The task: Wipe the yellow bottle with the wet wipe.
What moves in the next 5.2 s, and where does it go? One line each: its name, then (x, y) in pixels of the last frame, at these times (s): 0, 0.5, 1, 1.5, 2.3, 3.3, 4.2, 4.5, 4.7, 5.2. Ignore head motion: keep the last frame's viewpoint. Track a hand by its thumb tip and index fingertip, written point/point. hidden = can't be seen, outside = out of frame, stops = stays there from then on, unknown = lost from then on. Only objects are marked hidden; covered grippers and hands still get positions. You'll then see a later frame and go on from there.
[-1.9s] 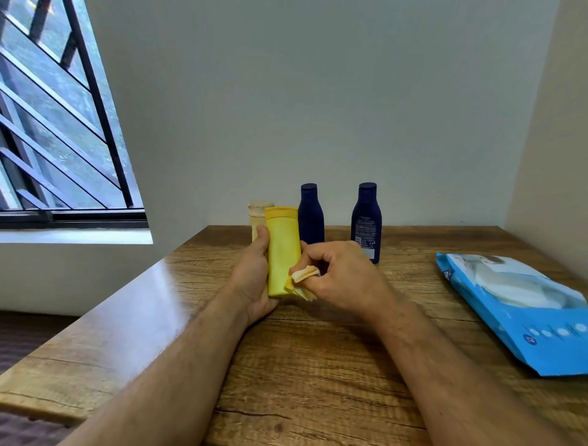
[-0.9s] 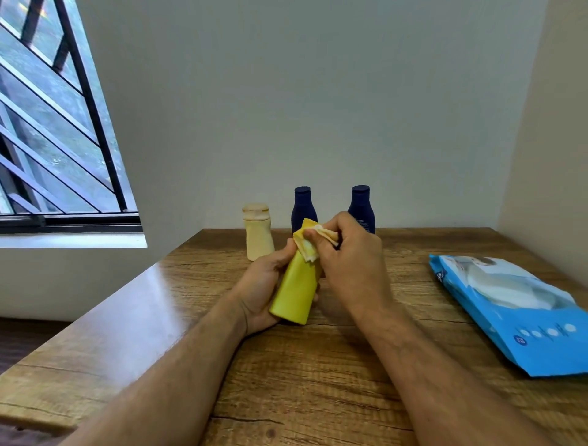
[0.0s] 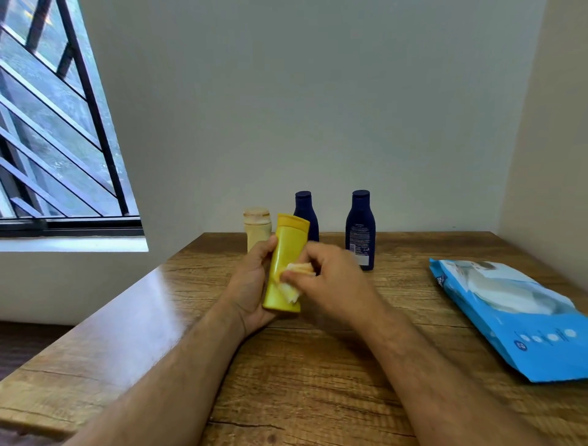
yellow lotion bottle: (287, 263) (288, 261) (293, 271) (290, 269) (278, 258) (278, 267) (256, 245) stops
yellow-stained wet wipe: (293, 280) (305, 260) (300, 255) (293, 261) (285, 289) (287, 269) (291, 269) (298, 259) (285, 269) (296, 262)
left hand: (282, 237)/(305, 246) (282, 231)/(304, 240) (289, 245)/(307, 252) (288, 238)/(310, 250) (265, 231)/(297, 242) (290, 241)/(303, 252) (240, 218)/(279, 229) (234, 224)/(265, 232) (244, 220)/(272, 234) (245, 223)/(270, 235)
right hand: (279, 271)/(296, 274) (293, 249)/(309, 255) (296, 241)/(309, 246) (288, 249)/(306, 257) (274, 279)/(294, 277) (281, 258)/(292, 261) (283, 260)/(287, 255) (292, 247)/(297, 245) (276, 259)/(282, 258) (289, 252)/(294, 254)

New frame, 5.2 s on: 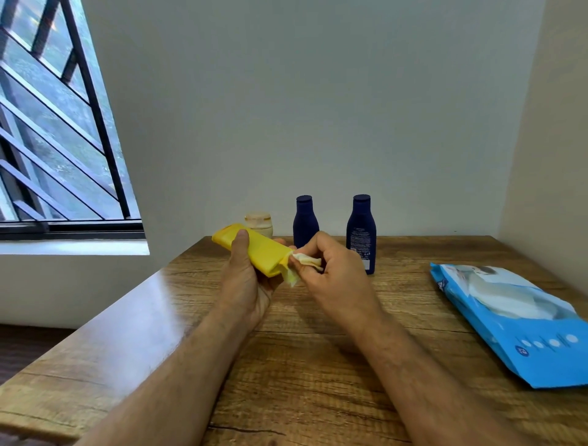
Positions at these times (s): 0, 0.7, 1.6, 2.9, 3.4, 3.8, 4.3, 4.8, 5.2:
yellow lotion bottle: (254, 249) (261, 253) (274, 259) (274, 257) (273, 270) (284, 276) (287, 273) (291, 277) (293, 276)
yellow-stained wet wipe: (297, 267) (303, 252) (294, 272) (309, 245) (290, 273) (297, 260) (297, 263) (313, 248) (318, 246)
left hand: (247, 228)/(272, 239) (283, 249)/(286, 245) (278, 265)/(275, 242) (289, 279)/(297, 258) (274, 253)/(276, 242) (284, 250)/(300, 247) (289, 245)/(313, 255) (284, 246)/(316, 263) (283, 245)/(314, 261)
right hand: (290, 256)/(295, 259) (302, 242)/(302, 236) (290, 261)/(291, 253) (310, 234)/(313, 234) (289, 259)/(293, 262) (297, 248)/(304, 252) (294, 250)/(301, 255) (314, 236)/(319, 246) (320, 231)/(327, 242)

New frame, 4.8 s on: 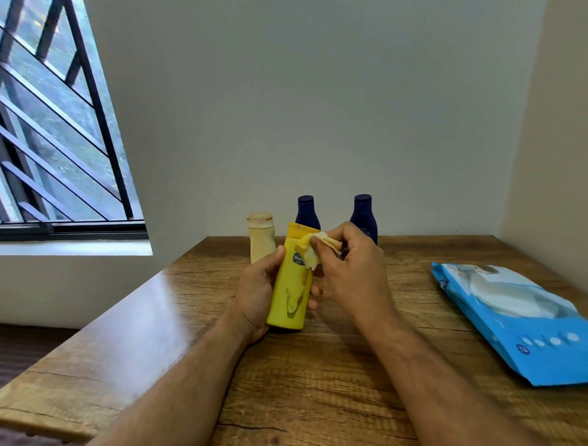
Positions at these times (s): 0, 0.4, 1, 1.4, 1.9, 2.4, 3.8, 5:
yellow lotion bottle: (293, 277) (295, 276) (294, 269) (294, 262) (288, 261) (293, 269) (267, 263) (266, 264)
yellow-stained wet wipe: (314, 247) (320, 246) (328, 246) (316, 246) (309, 250) (307, 252) (289, 287) (294, 282)
left hand: (286, 246)/(317, 262) (284, 245)/(316, 261) (278, 240)/(312, 251) (304, 253)/(305, 228) (325, 271)/(290, 233) (309, 272)/(304, 244) (250, 239)/(279, 249) (252, 237)/(284, 241)
right hand: (315, 236)/(320, 246) (321, 231)/(328, 242) (325, 231)/(329, 241) (308, 235)/(315, 240) (304, 238)/(312, 243) (305, 247)/(309, 242) (279, 280)/(292, 278) (284, 272)/(295, 275)

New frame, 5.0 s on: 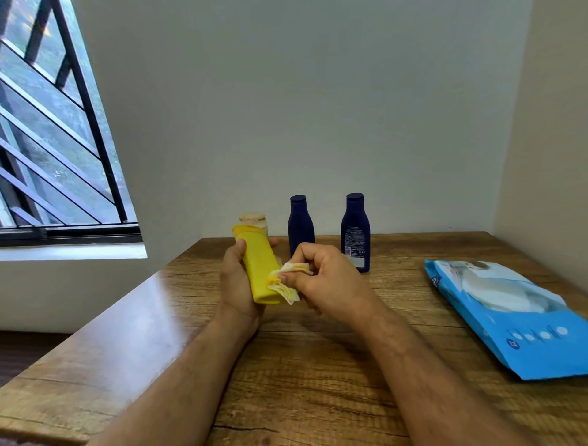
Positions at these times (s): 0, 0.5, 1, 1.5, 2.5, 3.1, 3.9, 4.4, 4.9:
yellow lotion bottle: (258, 264) (249, 252) (252, 253) (249, 252) (284, 273) (282, 269) (289, 280) (229, 243) (218, 244)
yellow-stained wet wipe: (286, 281) (284, 266) (292, 264) (292, 264) (286, 295) (295, 280) (306, 263) (296, 278) (278, 273)
left hand: (243, 238)/(276, 241) (231, 237)/(254, 239) (237, 236)/(257, 238) (232, 233)/(258, 233) (261, 237)/(304, 250) (264, 236)/(302, 247) (280, 262)/(306, 274) (245, 246)/(217, 234) (242, 258)/(210, 249)
right hand: (275, 273)/(287, 275) (277, 255)/(285, 255) (285, 254)/(293, 253) (286, 253)/(291, 255) (273, 292)/(286, 292) (288, 267)/(303, 272) (303, 249)/(312, 256) (291, 265)/(298, 264) (275, 262)/(280, 261)

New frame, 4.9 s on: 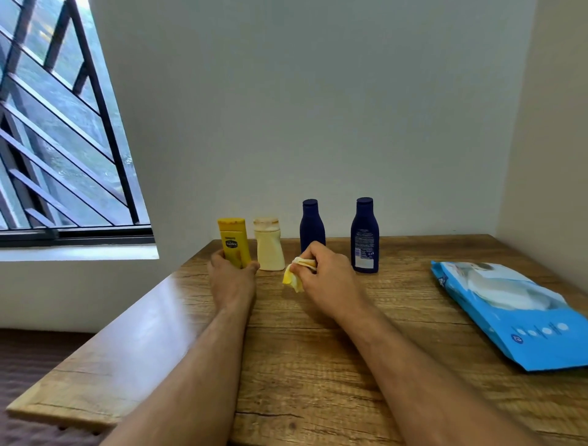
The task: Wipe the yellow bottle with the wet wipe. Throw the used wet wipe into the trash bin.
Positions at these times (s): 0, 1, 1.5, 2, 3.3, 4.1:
yellow lotion bottle: (235, 246) (223, 238) (223, 240) (224, 242) hidden hidden
yellow-stained wet wipe: (295, 273) (266, 269) (270, 270) (268, 268) outside outside
left hand: (257, 259)/(226, 250) (247, 258)/(214, 251) (245, 267)/(212, 256) (238, 281)/(201, 263) outside outside
right hand: (291, 263)/(296, 262) (267, 262)/(268, 259) (271, 262)/(272, 260) (270, 263)/(271, 259) outside outside

